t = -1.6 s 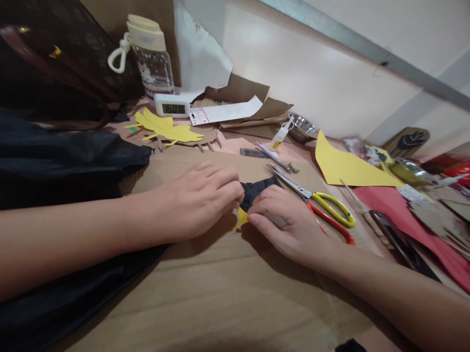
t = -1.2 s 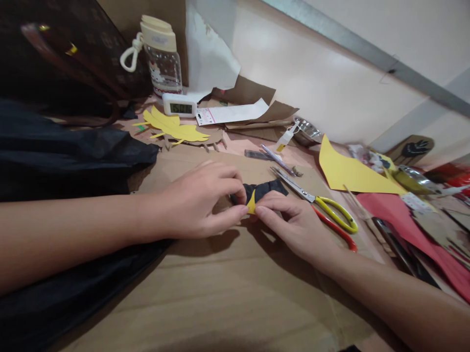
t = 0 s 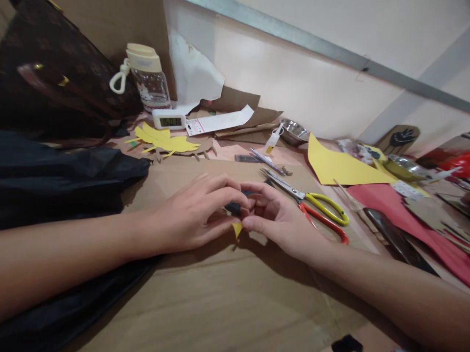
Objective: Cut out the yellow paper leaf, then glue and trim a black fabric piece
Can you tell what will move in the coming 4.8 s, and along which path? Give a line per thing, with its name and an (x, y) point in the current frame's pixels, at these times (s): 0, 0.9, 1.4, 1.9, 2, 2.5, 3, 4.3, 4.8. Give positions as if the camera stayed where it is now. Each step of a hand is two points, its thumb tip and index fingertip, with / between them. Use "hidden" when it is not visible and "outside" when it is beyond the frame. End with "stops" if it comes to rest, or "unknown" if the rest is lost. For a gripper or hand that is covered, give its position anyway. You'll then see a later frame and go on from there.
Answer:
small three-pointed yellow paper piece: (237, 229) (234, 221) (234, 221) (244, 212) (244, 213) (241, 210) (240, 213) hidden hidden
small black fabric piece: (236, 207) (242, 197) (247, 191) (250, 195) (250, 194) (251, 190) (252, 191) (244, 202) (247, 211)
left hand: (233, 214)/(242, 213) (226, 212)/(223, 222) (227, 210)/(221, 210) (231, 240)/(242, 224) (233, 244)/(242, 223) (233, 239)/(238, 228) (237, 246)/(240, 228) (238, 205)/(225, 216) (233, 203)/(223, 215)
right hand: (237, 226)/(234, 189) (244, 207)/(242, 201) (251, 198)/(252, 199) (250, 197)/(249, 189) (247, 202)/(247, 191) (255, 196)/(250, 198) (256, 193)/(257, 197) (243, 221)/(243, 227) (251, 198)/(243, 178)

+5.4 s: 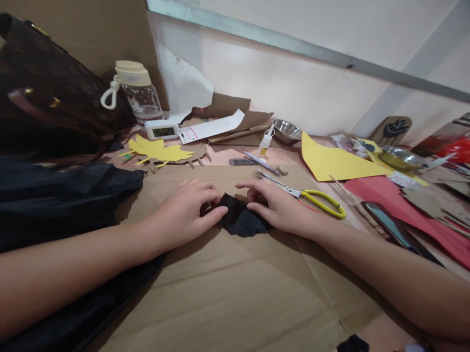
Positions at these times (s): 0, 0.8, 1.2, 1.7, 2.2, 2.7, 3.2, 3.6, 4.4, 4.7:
small black fabric piece: (244, 218) (265, 244) (274, 258) (271, 252) stops
white glue bottle with yellow label: (265, 143) (265, 143) (265, 143) (265, 143) (265, 143) (260, 137) (254, 140) (242, 176) (233, 186) (234, 187)
left hand: (226, 208)/(215, 215) (229, 226)/(221, 231) (226, 218)/(219, 226) (225, 225)/(220, 227) (177, 162)/(175, 169) (197, 180)/(197, 183) (195, 179)/(199, 184) (204, 169)/(210, 169) (240, 191)/(243, 181) (241, 195)/(247, 178)
right hand: (248, 204)/(233, 188) (270, 226)/(261, 229) (262, 230)/(263, 236) (237, 261)/(232, 244) (240, 240)/(236, 227) (257, 143)/(260, 137) (249, 139)/(252, 137) (232, 184)/(234, 178) (224, 197)/(221, 190) (227, 195)/(225, 195)

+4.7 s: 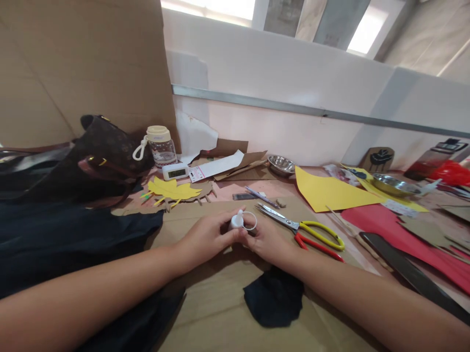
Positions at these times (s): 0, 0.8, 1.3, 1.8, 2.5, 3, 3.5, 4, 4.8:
white glue bottle with yellow label: (237, 223) (236, 219) (233, 217) (235, 229) (230, 215) (230, 216) (227, 219) (230, 216) (236, 209)
left hand: (244, 230)/(248, 213) (243, 228)/(248, 221) (243, 223)/(244, 218) (248, 234)/(238, 240) (241, 219)/(242, 212) (241, 217)/(241, 211) (237, 209)/(233, 210) unknown
right hand: (232, 231)/(230, 231) (231, 230)/(226, 228) (257, 198)/(253, 199) (250, 223)/(256, 232) (285, 193)/(278, 193) (286, 179)/(281, 182) (270, 220)/(272, 216) (266, 228)/(265, 227) (244, 208)/(238, 223)

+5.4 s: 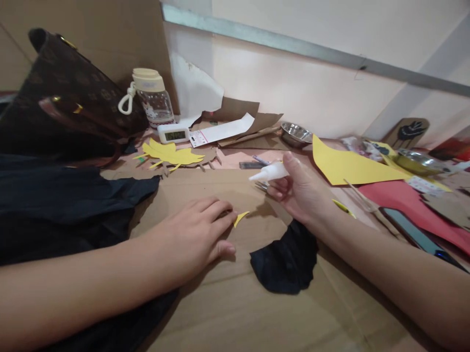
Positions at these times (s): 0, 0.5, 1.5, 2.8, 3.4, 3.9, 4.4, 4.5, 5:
white glue bottle with yellow label: (273, 173) (275, 180) (272, 184) (268, 190) (262, 192) stops
left hand: (236, 245)/(236, 216) (241, 260)/(236, 226) (240, 279)/(236, 233) (230, 258)/(226, 227) (234, 256)/(225, 233) (233, 254)/(224, 229) (234, 254)/(225, 229) stops
right hand: (284, 147)/(281, 168) (282, 152)/(273, 173) (271, 164)/(268, 180) (254, 178)/(256, 193) (245, 183)/(252, 195) stops

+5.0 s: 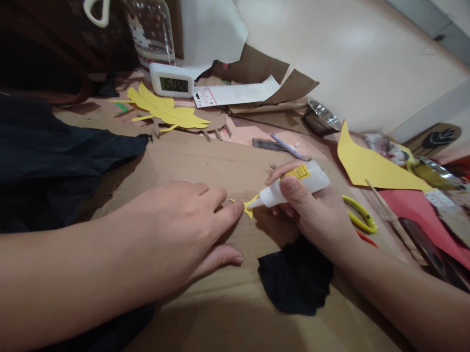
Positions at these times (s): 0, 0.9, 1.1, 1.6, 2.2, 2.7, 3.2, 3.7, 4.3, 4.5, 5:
white glue bottle with yellow label: (295, 185) (300, 193) (302, 193) (297, 193) (308, 182) (302, 188) (304, 180) (313, 183) (303, 186) stops
left hand: (239, 253)/(232, 216) (238, 253)/(230, 216) (238, 253)/(230, 215) (240, 253)/(231, 218) (236, 251)/(231, 218) (237, 251)/(229, 221) (236, 251)/(232, 218) (237, 249)/(230, 220) (233, 254)/(240, 225) (240, 253)/(246, 223) (241, 261)/(246, 223)
right hand: (279, 171)/(273, 186) (262, 192)/(273, 198) (267, 193)/(273, 196) (260, 193)/(271, 196) (279, 171)/(284, 183) (271, 184)/(277, 192) (271, 172)/(283, 185) (283, 174)/(285, 185) (266, 185)/(277, 191) stops

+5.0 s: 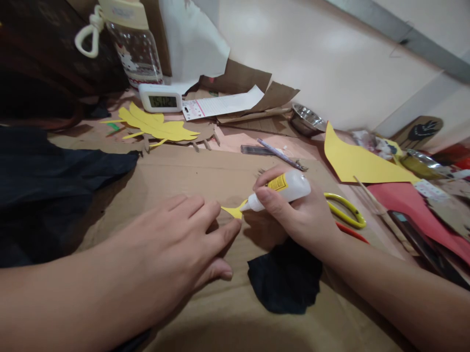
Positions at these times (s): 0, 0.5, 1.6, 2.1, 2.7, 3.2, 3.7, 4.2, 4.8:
white glue bottle with yellow label: (281, 189) (291, 183) (276, 171) (265, 173) (261, 177) (260, 179) (265, 177) (260, 176) (269, 177)
left hand: (231, 265)/(236, 228) (235, 263)/(235, 227) (229, 262)/(227, 233) stops
right hand: (247, 189)/(259, 197) (272, 169)/(272, 183) (249, 151)/(266, 185) (244, 157)/(258, 186) (236, 166)/(254, 194) (229, 174)/(247, 194) (237, 165)/(257, 192) (235, 167)/(249, 186) (238, 166)/(264, 194)

